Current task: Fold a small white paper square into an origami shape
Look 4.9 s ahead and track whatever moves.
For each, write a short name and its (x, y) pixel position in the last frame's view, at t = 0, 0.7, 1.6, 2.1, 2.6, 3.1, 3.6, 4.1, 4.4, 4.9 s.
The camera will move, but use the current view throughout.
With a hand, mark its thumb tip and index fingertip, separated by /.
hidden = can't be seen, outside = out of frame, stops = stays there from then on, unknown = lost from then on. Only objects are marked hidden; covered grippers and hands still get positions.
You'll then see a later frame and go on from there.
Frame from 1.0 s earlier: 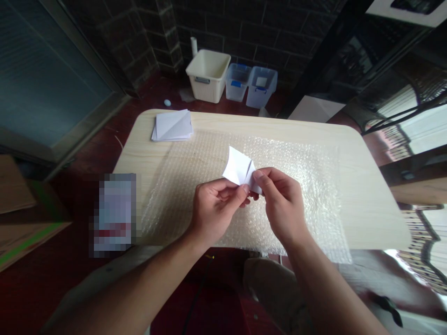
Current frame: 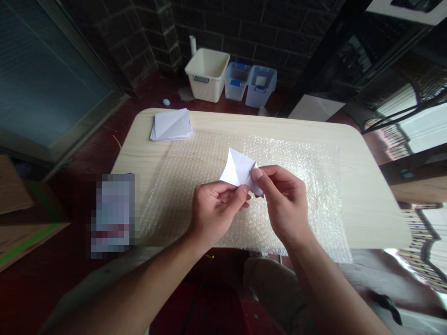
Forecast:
small folded white paper: (240, 171) (244, 174) (243, 174) (247, 178) (236, 176) (234, 174) (238, 180) (227, 166) (226, 165) (219, 162)
left hand: (252, 187)/(252, 194) (251, 190)/(252, 200) (250, 191)/(250, 203) (252, 193)/(251, 207) (245, 192)/(246, 204) (240, 189)/(241, 203) (241, 193)/(240, 208) (234, 181)/(234, 194) (234, 180)/(235, 193) (230, 177)/(230, 190)
right hand: (253, 171)/(252, 182) (255, 171)/(255, 178) (252, 174)/(253, 189) (255, 170)/(256, 187) (242, 175)/(247, 195) (242, 167)/(248, 194) (246, 169)/(250, 194) (236, 163)/(236, 187) (234, 165)/(235, 189) (232, 167)/(234, 192)

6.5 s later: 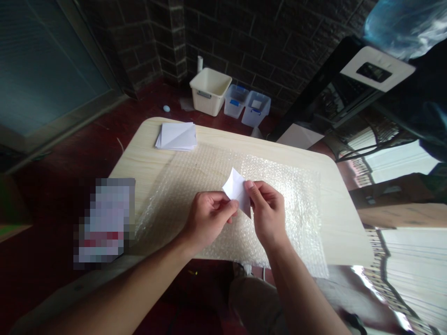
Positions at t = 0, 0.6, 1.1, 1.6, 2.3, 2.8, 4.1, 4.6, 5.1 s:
small folded white paper: (237, 190) (236, 184) (232, 182) (221, 172) (224, 172) (237, 180) (229, 187) (238, 188) (236, 209)
left hand: (238, 202)/(235, 216) (239, 199)/(237, 211) (235, 196)/(232, 209) (226, 186)/(225, 198) (228, 183)/(226, 196) (239, 195)/(238, 207) (233, 189)/(230, 192) (234, 192)/(232, 182) (245, 203)/(244, 209)
right hand: (247, 181)/(246, 198) (241, 186)/(242, 205) (242, 184)/(240, 205) (231, 189)/(227, 199) (235, 185)/(240, 206) (240, 185)/(240, 199) (231, 199)/(231, 183) (248, 184)/(248, 200) (237, 196)/(238, 200)

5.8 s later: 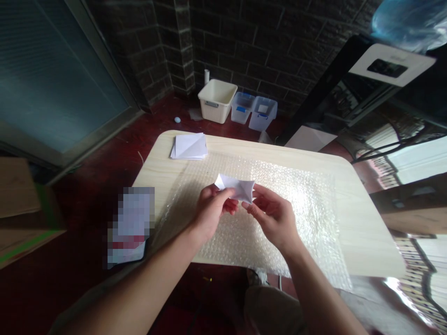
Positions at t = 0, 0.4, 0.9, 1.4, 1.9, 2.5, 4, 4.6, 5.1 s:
small folded white paper: (235, 187) (242, 190) (242, 190) (238, 190) (241, 195) (236, 195) (237, 191) (248, 194) (243, 204)
left hand: (238, 190)/(235, 194) (246, 194)/(244, 194) (246, 197)/(249, 199) (243, 195)/(245, 199) (245, 198)/(247, 198) (245, 196)/(248, 196) (244, 192)/(243, 193) (245, 197)/(246, 196) (249, 199)/(246, 201)
right hand: (244, 204)/(247, 186) (245, 203)/(248, 182) (248, 200)/(246, 193) (248, 203)/(244, 188) (243, 206)/(245, 189) (240, 210)/(241, 197) (245, 206)/(246, 197) (266, 187)/(262, 199) (252, 196)/(263, 192)

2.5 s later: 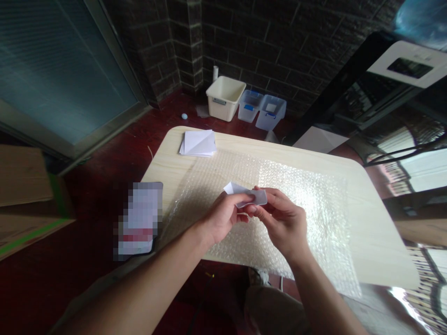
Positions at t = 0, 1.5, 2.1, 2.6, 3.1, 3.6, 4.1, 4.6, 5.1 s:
small folded white paper: (246, 195) (247, 190) (258, 194) (253, 204) (250, 197) (252, 204) (251, 206) (246, 192) (246, 194)
right hand: (250, 209)/(251, 197) (255, 206)/(257, 196) (277, 188)/(272, 200) (262, 196)/(273, 192) (266, 196)/(261, 204) (258, 204)/(255, 202) (256, 206)/(257, 207) (258, 201)/(257, 200) (253, 207)/(251, 195)

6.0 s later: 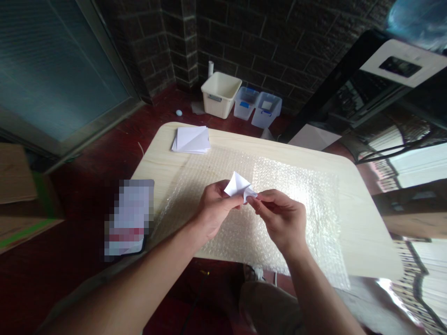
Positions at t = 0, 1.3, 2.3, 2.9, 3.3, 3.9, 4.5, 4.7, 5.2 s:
left hand: (253, 197)/(246, 193) (247, 191)/(244, 196) (249, 199)/(249, 201) (247, 191)/(243, 195) (245, 190)/(241, 196) (243, 191)/(241, 196) (248, 194)/(247, 200) (246, 194)/(245, 201) (245, 192)/(240, 202)
right hand: (250, 200)/(251, 201) (251, 202)/(253, 196) (252, 204)/(255, 202) (258, 193)/(256, 204) (258, 192)/(257, 208) (254, 197)/(255, 207) (251, 198)/(255, 207) (249, 202)/(252, 208) (255, 194)/(256, 209)

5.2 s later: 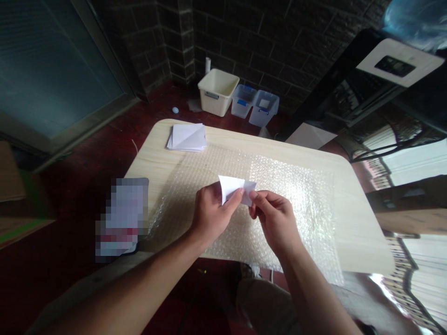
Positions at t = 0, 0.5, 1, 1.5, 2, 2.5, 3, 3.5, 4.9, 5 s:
small folded white paper: (236, 190) (235, 191) (232, 190) (234, 189) (249, 198) (246, 202) (243, 201) (234, 202) (252, 206) (252, 205)
left hand: (242, 190)/(237, 200) (244, 195)/(241, 205) (241, 195)/(243, 199) (246, 193)/(244, 191) (243, 188)/(238, 182) (250, 203)/(252, 209) (247, 198)/(246, 206) (245, 204)/(243, 199) (246, 196)/(254, 199) (244, 195)/(254, 201)
right hand: (251, 192)/(252, 208) (249, 198)/(252, 203) (249, 196)/(246, 192) (247, 198)/(246, 185) (260, 190)/(255, 202) (255, 198)/(254, 204) (249, 200)/(246, 203) (242, 209)/(236, 199) (244, 201)/(247, 191) (244, 201)/(248, 190)

